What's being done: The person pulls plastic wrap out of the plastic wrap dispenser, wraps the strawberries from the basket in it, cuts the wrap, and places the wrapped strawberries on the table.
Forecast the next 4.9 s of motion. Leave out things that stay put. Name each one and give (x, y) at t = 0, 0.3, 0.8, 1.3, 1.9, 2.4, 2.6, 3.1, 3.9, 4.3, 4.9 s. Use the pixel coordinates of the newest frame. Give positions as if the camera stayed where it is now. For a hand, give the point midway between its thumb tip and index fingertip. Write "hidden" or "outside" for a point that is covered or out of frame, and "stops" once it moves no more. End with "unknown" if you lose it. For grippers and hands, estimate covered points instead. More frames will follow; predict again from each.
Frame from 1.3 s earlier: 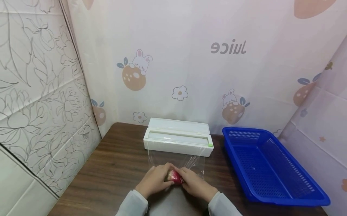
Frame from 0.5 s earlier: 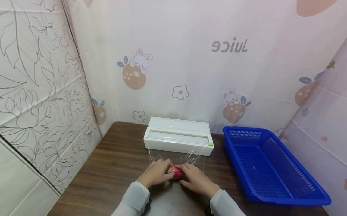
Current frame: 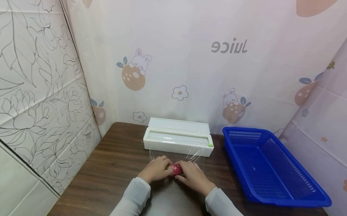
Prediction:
red strawberry: (176, 170) (175, 168) (176, 165) (176, 163) (176, 161) (176, 160) (176, 159) (177, 158) stops
left hand: (178, 168) (177, 166) (179, 165) (179, 163) (179, 157) (179, 156) (179, 155) (179, 157) (177, 158) (166, 146) (153, 136)
right hand: (180, 172) (180, 170) (181, 167) (181, 164) (181, 162) (183, 161) (185, 159) (186, 157) (193, 155) (199, 155) (202, 155)

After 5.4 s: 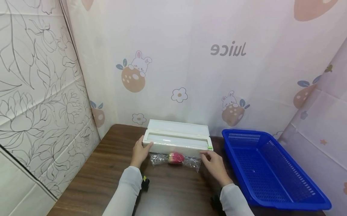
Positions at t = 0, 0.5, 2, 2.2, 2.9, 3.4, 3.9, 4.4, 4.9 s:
green slide cutter of the dispenser: (210, 148) (210, 148) (207, 147) (205, 147) (201, 146) (200, 146) (197, 146) (193, 145) (192, 145)
right hand: (207, 154) (211, 148) (210, 149) (210, 148) (206, 147) (202, 149) (201, 148) (199, 146) (195, 147)

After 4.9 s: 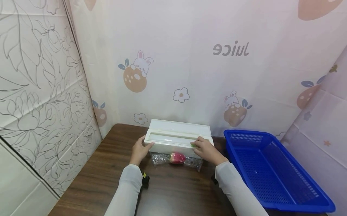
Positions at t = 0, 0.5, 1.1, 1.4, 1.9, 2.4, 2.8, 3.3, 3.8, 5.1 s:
green slide cutter of the dispenser: (194, 145) (192, 144) (190, 144) (188, 145) (187, 144) (184, 144) (184, 143) (181, 143) (179, 143) (175, 143)
right hand: (197, 147) (195, 147) (193, 147) (192, 146) (192, 146) (191, 146) (188, 144) (186, 144) (183, 145) (181, 145)

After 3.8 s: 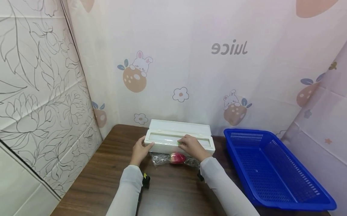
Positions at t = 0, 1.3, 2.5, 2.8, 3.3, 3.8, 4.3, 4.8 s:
green slide cutter of the dispenser: (179, 143) (175, 142) (171, 142) (170, 142) (168, 141) (165, 141) (164, 142) (162, 141)
right hand: (183, 144) (181, 145) (174, 143) (174, 144) (172, 143) (171, 143) (170, 143) (166, 142)

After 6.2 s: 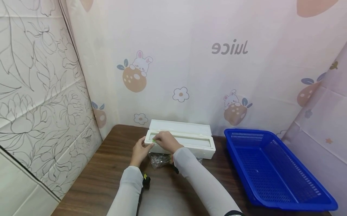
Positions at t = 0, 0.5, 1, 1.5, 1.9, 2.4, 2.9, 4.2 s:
clear plastic wrap sheet: (162, 161) (162, 161) (162, 161) (162, 161) (162, 161) (162, 161) (162, 161) (179, 158)
green slide cutter of the dispenser: (155, 141) (152, 141) (150, 140) stops
left hand: (154, 141) (154, 140) (154, 140) (154, 140) (154, 139) (153, 139) (152, 139) (178, 156)
right hand: (159, 141) (156, 141) (155, 141) (152, 140) (151, 139) (152, 139) (164, 138) (186, 159)

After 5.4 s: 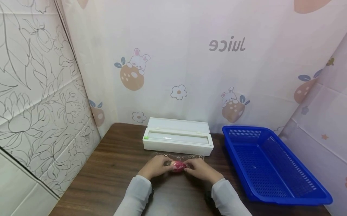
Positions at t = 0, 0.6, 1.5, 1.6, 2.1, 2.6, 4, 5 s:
red strawberry: (177, 166) (178, 168) (176, 164) (176, 164) (178, 162) (178, 160) (179, 162) (183, 152)
clear plastic wrap sheet: (177, 164) (178, 168) (174, 164) (175, 164) (177, 163) (179, 161) (179, 163) (181, 153)
left hand: (180, 165) (178, 167) (175, 162) (176, 160) (181, 164) (182, 162) (182, 164) (186, 152)
right hand: (189, 168) (192, 169) (182, 165) (182, 164) (182, 162) (183, 158) (187, 163) (196, 153)

